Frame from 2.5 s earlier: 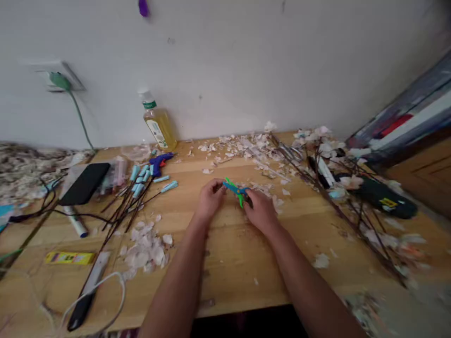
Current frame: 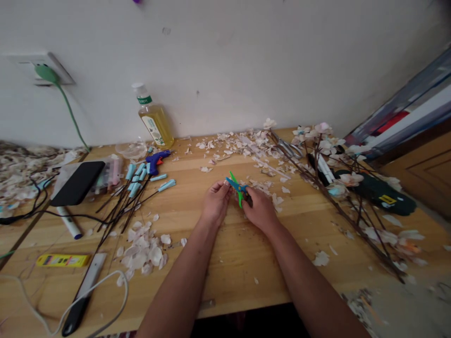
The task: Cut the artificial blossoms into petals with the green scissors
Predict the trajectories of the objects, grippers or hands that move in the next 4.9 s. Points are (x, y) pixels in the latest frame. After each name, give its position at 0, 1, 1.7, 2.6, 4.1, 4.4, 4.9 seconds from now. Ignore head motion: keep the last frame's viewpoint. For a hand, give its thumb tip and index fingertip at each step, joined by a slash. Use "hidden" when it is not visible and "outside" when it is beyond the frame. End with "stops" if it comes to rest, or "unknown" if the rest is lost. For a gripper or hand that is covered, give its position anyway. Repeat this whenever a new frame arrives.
green and blue scissors: (238, 188) (238, 189) (238, 189) (242, 188) (253, 185) (245, 186) (237, 190)
left hand: (230, 182)/(229, 184) (230, 183)/(229, 184) (229, 185)/(229, 184) (231, 185)/(229, 183) (228, 183)/(224, 180) (227, 183)/(222, 178) (230, 184)/(225, 180)
right hand: (244, 200)/(243, 197) (243, 200)/(242, 198) (244, 200)/(242, 196) (247, 200)/(247, 198) (255, 194)/(252, 193) (245, 197)/(247, 195) (243, 202)/(243, 198)

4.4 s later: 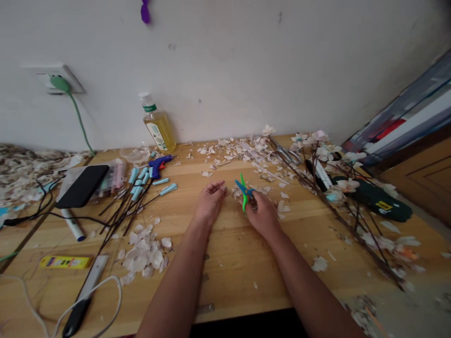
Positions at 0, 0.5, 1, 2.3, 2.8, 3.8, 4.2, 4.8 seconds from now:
left hand: (227, 187)/(223, 182) (230, 188)/(225, 185) (233, 190)/(229, 187) (232, 192)/(231, 192) (231, 188)/(227, 189) (232, 191)/(230, 190) (231, 188)/(227, 188) (234, 188)/(231, 190)
right hand: (245, 202)/(247, 199) (243, 206)/(243, 202) (244, 205)/(244, 204) (254, 199)/(253, 198) (245, 204)/(247, 202) stops

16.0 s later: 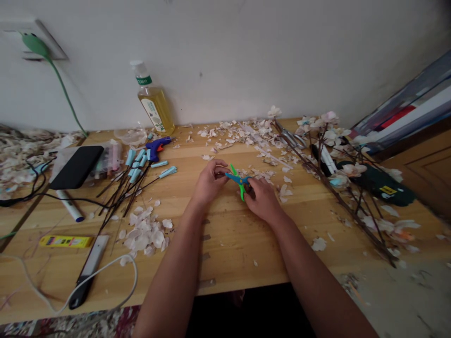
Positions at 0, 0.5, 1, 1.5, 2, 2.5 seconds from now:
green and blue scissors: (240, 181) (240, 182) (239, 183) (261, 172) (266, 168) (264, 167)
left hand: (233, 177)/(226, 167) (230, 179)/(224, 159) (227, 181)/(224, 158) (229, 177)/(226, 172) (218, 172)/(221, 167) (235, 185)/(236, 181)
right hand: (246, 192)/(245, 189) (247, 193)/(245, 190) (249, 192)/(246, 190) (258, 178)/(256, 177) (262, 176)/(258, 175) (262, 176)/(257, 174)

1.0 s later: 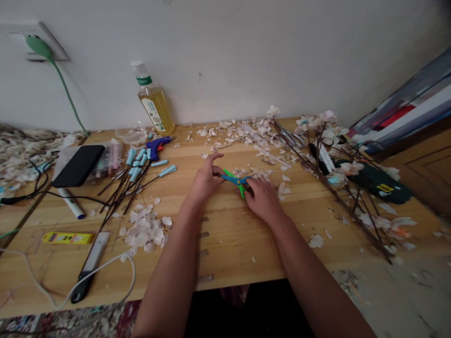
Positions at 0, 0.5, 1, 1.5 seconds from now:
green and blue scissors: (238, 181) (260, 170) (265, 167) (263, 166)
left hand: (226, 179)/(223, 157) (228, 176)/(226, 171) (218, 171)/(221, 166) (234, 183)/(235, 180)
right hand: (248, 191)/(244, 188) (256, 176)/(254, 176) (261, 174)/(257, 174) (261, 174)/(256, 172)

